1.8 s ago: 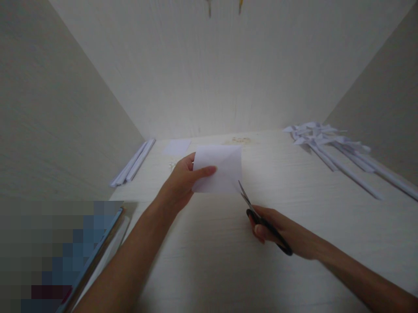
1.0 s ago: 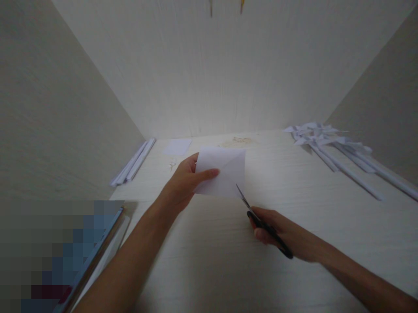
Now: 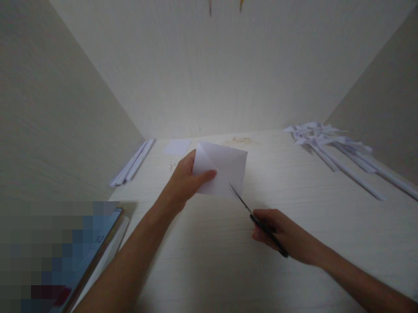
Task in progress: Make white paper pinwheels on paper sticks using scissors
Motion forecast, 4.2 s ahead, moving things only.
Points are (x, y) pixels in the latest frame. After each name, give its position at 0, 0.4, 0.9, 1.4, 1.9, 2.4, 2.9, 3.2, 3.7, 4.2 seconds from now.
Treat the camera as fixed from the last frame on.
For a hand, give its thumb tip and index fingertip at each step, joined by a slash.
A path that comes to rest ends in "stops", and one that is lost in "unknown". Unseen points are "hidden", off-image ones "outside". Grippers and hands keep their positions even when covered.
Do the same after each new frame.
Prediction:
creased white paper square: (220, 169) (220, 169) (228, 175) (228, 175) (206, 163) (238, 190) (226, 161) (221, 157) (225, 161) (226, 162)
black-handled scissors: (257, 220) (256, 219) (256, 218) (255, 217) (267, 203) (284, 190) (272, 199) (256, 222) stops
left hand: (218, 171)/(214, 157) (217, 171)/(214, 160) (225, 176)/(222, 162) (224, 176)/(221, 164) (208, 169)/(198, 151) (235, 185)/(225, 163) (216, 165)/(213, 181) (212, 161)/(206, 178) (217, 164)/(208, 184) (217, 165)/(210, 184)
right hand: (245, 234)/(261, 238) (244, 235)/(265, 238) (241, 230)/(261, 235) (241, 230)/(263, 236) (248, 215)/(263, 219) (257, 204)/(266, 200) (261, 198)/(263, 220) (248, 229)/(253, 244) (244, 229)/(254, 245) (244, 230)/(255, 244)

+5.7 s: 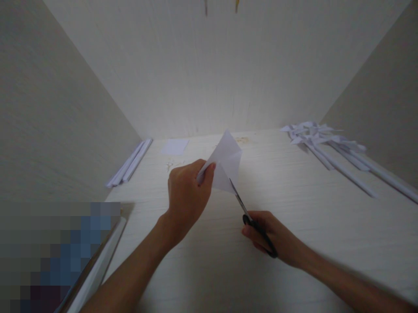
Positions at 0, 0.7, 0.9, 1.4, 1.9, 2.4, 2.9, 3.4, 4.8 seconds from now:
creased white paper square: (223, 163) (223, 162) (222, 161) (231, 170) (230, 168) (226, 163) (236, 206) (252, 182) (228, 157)
black-handled scissors: (251, 220) (250, 219) (250, 220) (251, 218) (252, 217) (249, 226) (282, 192) (295, 191) (256, 216)
left hand: (214, 166)/(207, 185) (214, 165)/(207, 185) (214, 165)/(207, 185) (223, 173)/(216, 192) (222, 172)/(217, 192) (216, 168)/(212, 184) (228, 195)/(218, 207) (254, 197)/(244, 193) (231, 170)/(232, 170)
right hand: (235, 232)/(255, 238) (235, 232)/(254, 238) (236, 233)/(254, 239) (240, 225)/(251, 236) (235, 229)/(253, 236) (236, 241)/(252, 239) (249, 206)/(263, 200) (261, 190)/(278, 197) (246, 222)/(254, 231)

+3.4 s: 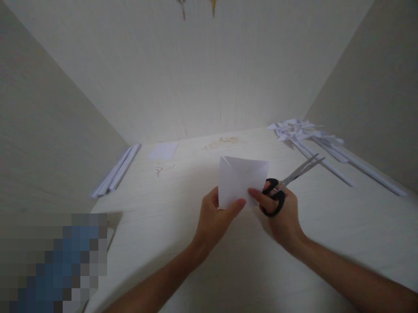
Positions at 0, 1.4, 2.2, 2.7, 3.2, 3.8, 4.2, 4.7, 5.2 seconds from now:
creased white paper square: (240, 182) (213, 159) (214, 158) (215, 158) (225, 164) (224, 165) (220, 166) (196, 154) (232, 178)
black-handled scissors: (280, 187) (245, 215) (245, 214) (244, 212) (245, 212) (245, 210) (244, 213) (255, 196) (274, 185)
left hand: (242, 196)/(233, 193) (218, 172)/(219, 171) (218, 171)/(219, 170) (218, 172)/(219, 170) (227, 180)/(226, 179) (227, 180)/(227, 179) (227, 180)/(225, 179) (202, 167)/(200, 165) (221, 182)/(223, 182)
right hand: (249, 189)/(265, 194) (234, 222)/(244, 230) (230, 225)/(246, 231) (228, 224)/(249, 230) (231, 220)/(243, 227) (228, 220)/(247, 227) (229, 225)/(244, 230) (236, 207)/(248, 213) (246, 193)/(258, 193)

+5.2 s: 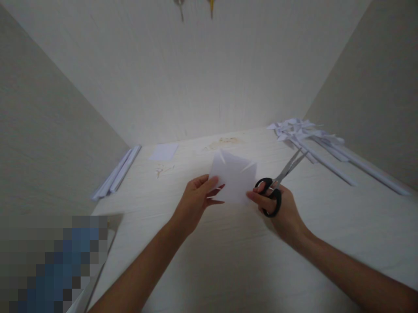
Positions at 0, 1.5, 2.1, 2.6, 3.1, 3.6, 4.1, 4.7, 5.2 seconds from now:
creased white paper square: (233, 178) (213, 159) (213, 160) (221, 165) (220, 166) (219, 168) (205, 159) (237, 179) (223, 186)
black-handled scissors: (275, 185) (244, 216) (243, 215) (244, 213) (245, 212) (244, 211) (266, 190) (283, 182) (267, 188)
left hand: (222, 182)/(224, 182) (226, 181)/(228, 180) (226, 182)/(229, 181) (231, 188)/(235, 187) (233, 190)/(238, 191) (232, 191)/(238, 191) (209, 185)/(215, 181) (227, 189)/(230, 183) (235, 194)/(231, 193)
right hand: (247, 193)/(259, 193) (228, 225)/(243, 230) (228, 224)/(245, 232) (227, 222)/(242, 228) (228, 222)/(244, 227) (227, 221)/(245, 227) (241, 199)/(251, 207) (254, 184)/(264, 187) (242, 194)/(252, 199)

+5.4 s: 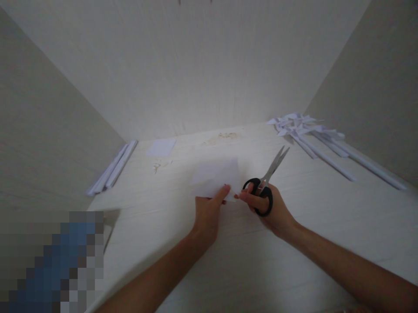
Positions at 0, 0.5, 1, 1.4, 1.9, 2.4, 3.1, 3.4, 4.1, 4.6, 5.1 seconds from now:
creased white paper square: (216, 180) (218, 182) (218, 182) (191, 163) (197, 165) (196, 166) (233, 175) (227, 177) (216, 173) (220, 175) (198, 163)
black-handled scissors: (264, 184) (265, 186) (265, 181) (244, 205) (243, 206) (242, 205) (275, 175) (277, 172) (263, 187) (266, 184) (250, 194)
left hand: (229, 185)/(225, 184) (231, 187)/(227, 183) (231, 186)/(227, 184) (208, 166)/(202, 164) (213, 169)/(207, 160) (212, 167)/(207, 166) (221, 181)/(229, 175) (231, 191)/(228, 180) (227, 180)/(224, 178) (232, 184)/(229, 178) (213, 172)/(207, 167)
right hand: (238, 195)/(247, 196) (238, 198)/(249, 194) (243, 187)/(250, 196) (229, 214)/(249, 227) (228, 216)/(248, 228) (228, 218)/(248, 227) (245, 188)/(257, 186) (248, 183)/(257, 180) (235, 203)/(246, 195) (238, 195)/(248, 191) (237, 197)/(248, 215)

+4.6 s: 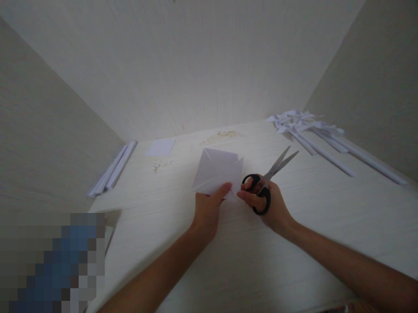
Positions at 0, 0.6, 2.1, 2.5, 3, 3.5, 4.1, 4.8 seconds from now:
creased white paper square: (218, 174) (196, 163) (194, 160) (185, 154) (226, 170) (227, 185) (214, 175) (222, 177)
black-handled scissors: (264, 183) (248, 192) (239, 204) (244, 197) (270, 178) (276, 172) (261, 183) (261, 185)
left hand: (230, 183)/(227, 177) (211, 171)/(205, 167) (210, 168)/(202, 160) (206, 165)/(196, 157) (218, 175)/(221, 171) (230, 190)/(229, 190) (227, 180)/(222, 174) (232, 186)/(229, 181)
right hand: (236, 194)/(246, 189) (235, 196)/(246, 214) (226, 214)/(247, 222) (228, 208)/(241, 210) (240, 187)/(252, 185) (248, 179)/(257, 178) (235, 197)/(246, 190) (233, 198)/(245, 194)

